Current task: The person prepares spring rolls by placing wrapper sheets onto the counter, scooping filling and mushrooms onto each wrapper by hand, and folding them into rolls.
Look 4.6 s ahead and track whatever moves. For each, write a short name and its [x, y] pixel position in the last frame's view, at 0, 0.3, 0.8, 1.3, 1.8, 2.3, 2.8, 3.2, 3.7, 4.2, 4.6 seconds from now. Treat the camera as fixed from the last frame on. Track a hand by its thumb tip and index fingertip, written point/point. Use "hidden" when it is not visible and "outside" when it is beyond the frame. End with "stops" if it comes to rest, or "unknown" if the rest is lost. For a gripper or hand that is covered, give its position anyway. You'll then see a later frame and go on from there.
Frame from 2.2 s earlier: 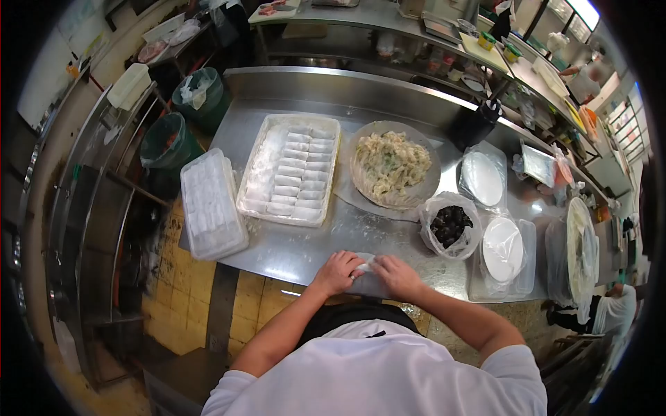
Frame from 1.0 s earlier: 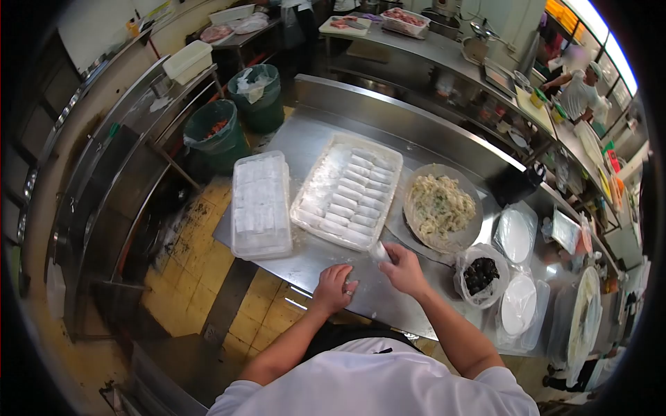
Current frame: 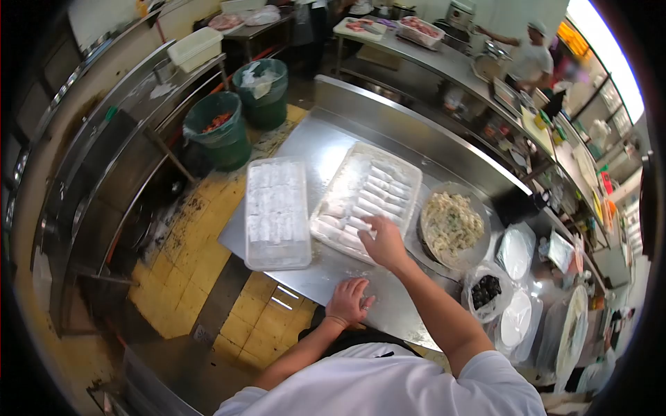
round white wrapper sheet: hidden hidden [524, 319] [509, 335] [448, 316] [421, 307] [424, 306] [412, 299] [414, 295] stops
left hand: [370, 298]/[366, 282] [383, 300]/[382, 286] [451, 330]/[457, 320] [447, 333]/[457, 319] [412, 321]/[424, 318] [391, 316]/[401, 312] [394, 318]/[404, 313] [383, 318]/[390, 312] [393, 310]/[384, 310] [394, 311]/[396, 303] [395, 312]/[396, 303]
right hand: [361, 233]/[363, 221] [413, 308]/[416, 301] [502, 337]/[505, 335] [490, 343]/[494, 343] [433, 339]/[439, 332] [469, 343]/[468, 340] [448, 341]/[452, 329] [416, 331]/[417, 324] [421, 318]/[428, 308] [441, 323]/[449, 307] [440, 248]/[439, 243]

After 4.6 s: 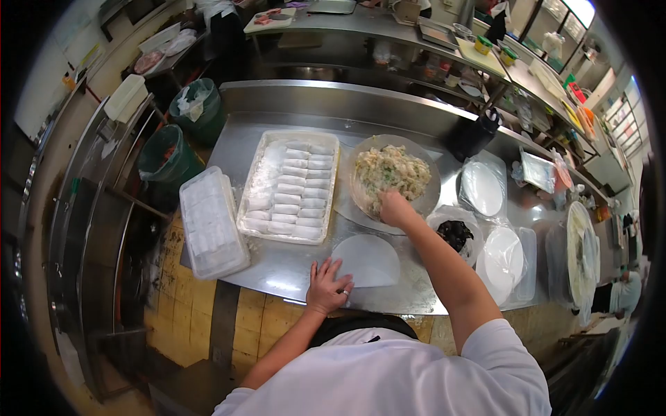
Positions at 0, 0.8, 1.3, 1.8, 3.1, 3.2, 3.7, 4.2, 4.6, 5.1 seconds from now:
portion of pale filling: hidden [370, 210] [398, 209] [406, 203] [354, 280] [354, 280] [359, 277] stops
right hand: [382, 207]/[381, 202] [372, 217]/[372, 213] [393, 204]/[392, 201] [399, 193]/[394, 192] [362, 284]/[360, 281] [361, 284]/[358, 280] [371, 285]/[366, 274] [384, 276]/[377, 269] [404, 214]/[401, 210] [401, 228]/[399, 230]

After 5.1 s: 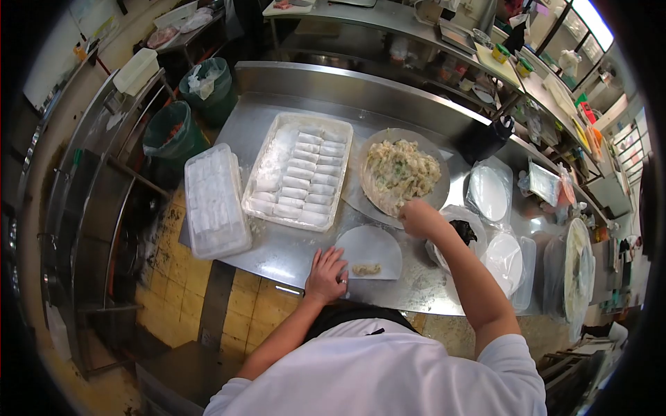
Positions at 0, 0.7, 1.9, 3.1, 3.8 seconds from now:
dark mushroom piece: hidden hidden hidden [448, 246] [365, 271]
right hand: [408, 223]/[406, 224] [379, 274]/[375, 272] [454, 240]/[454, 236] [450, 242]/[451, 237] [371, 274]/[371, 274]

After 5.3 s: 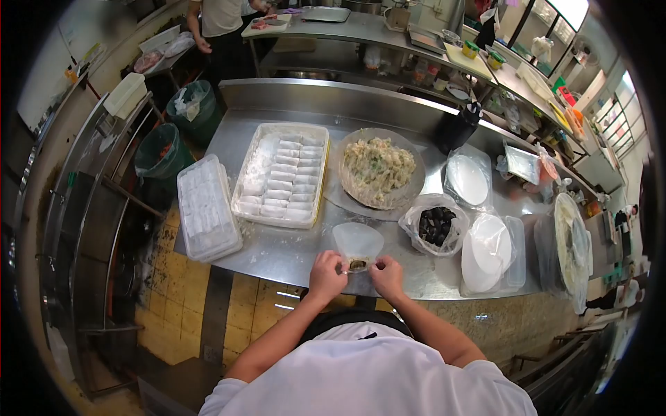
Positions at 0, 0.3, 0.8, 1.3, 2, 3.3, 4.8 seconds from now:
round white wrapper sheet: [357, 250] [360, 251] [355, 254] [352, 258] [353, 265] [353, 262] [353, 268]
left hand: [346, 266]/[341, 263] [356, 272]/[356, 263] [350, 276]/[348, 254] [343, 293]/[350, 265] [350, 279]/[350, 274] [345, 274]/[351, 260] [346, 277]/[349, 264]
right hand: [371, 265]/[376, 264] [368, 270]/[369, 266] [360, 270]/[358, 264] [365, 284]/[363, 261] [359, 281]/[360, 276] [362, 262]/[368, 243] [380, 269]/[364, 259]

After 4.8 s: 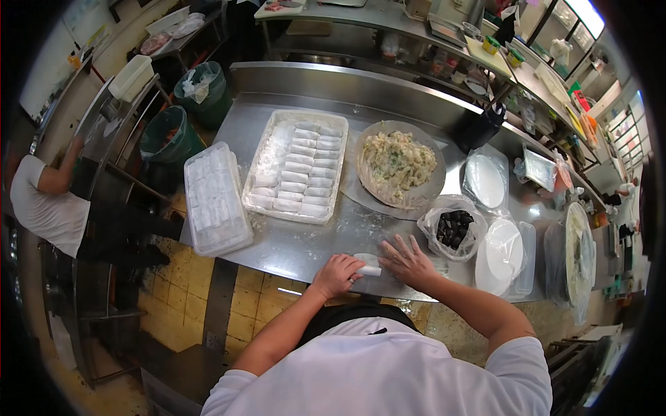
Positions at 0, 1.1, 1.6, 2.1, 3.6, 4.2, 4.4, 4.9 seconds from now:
round white wrapper sheet: [367, 268] [360, 252] [283, 162] [266, 170] stops
round white wrapper sheet: [495, 264] [495, 264] [495, 264] [495, 264] [409, 256] [362, 246] stops
left hand: [360, 277]/[364, 264] [342, 254]/[336, 237] [333, 253]/[325, 238] [332, 253]/[325, 238] [377, 264]/[388, 258] [343, 271]/[337, 267] [347, 266]/[336, 265] [349, 268]/[350, 259]
right hand: [395, 270]/[379, 259] [365, 262]/[363, 242] [282, 167]/[283, 155] [266, 171]/[263, 162] [392, 285]/[394, 275] [380, 271]/[383, 268] [378, 268]/[381, 253] [397, 274]/[400, 254]

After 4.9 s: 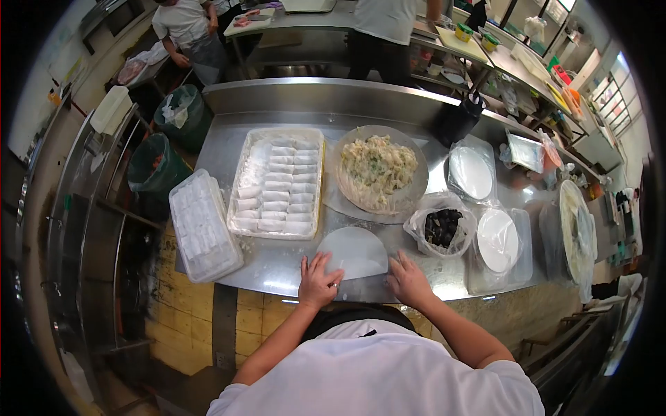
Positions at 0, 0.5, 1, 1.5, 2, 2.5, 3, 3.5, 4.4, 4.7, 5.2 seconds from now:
portion of pale filling: hidden hidden hidden [351, 191] [361, 237] [348, 271] [350, 270] stops
right hand: [388, 279]/[390, 259] [360, 160]/[358, 149] [358, 172]/[358, 174] [351, 192]/[352, 191] [363, 229]/[353, 231] [351, 274]/[347, 271] [362, 268]/[360, 266] [365, 272]/[361, 268] [367, 243]/[373, 242] [386, 200]/[398, 191] [383, 243]/[382, 221]

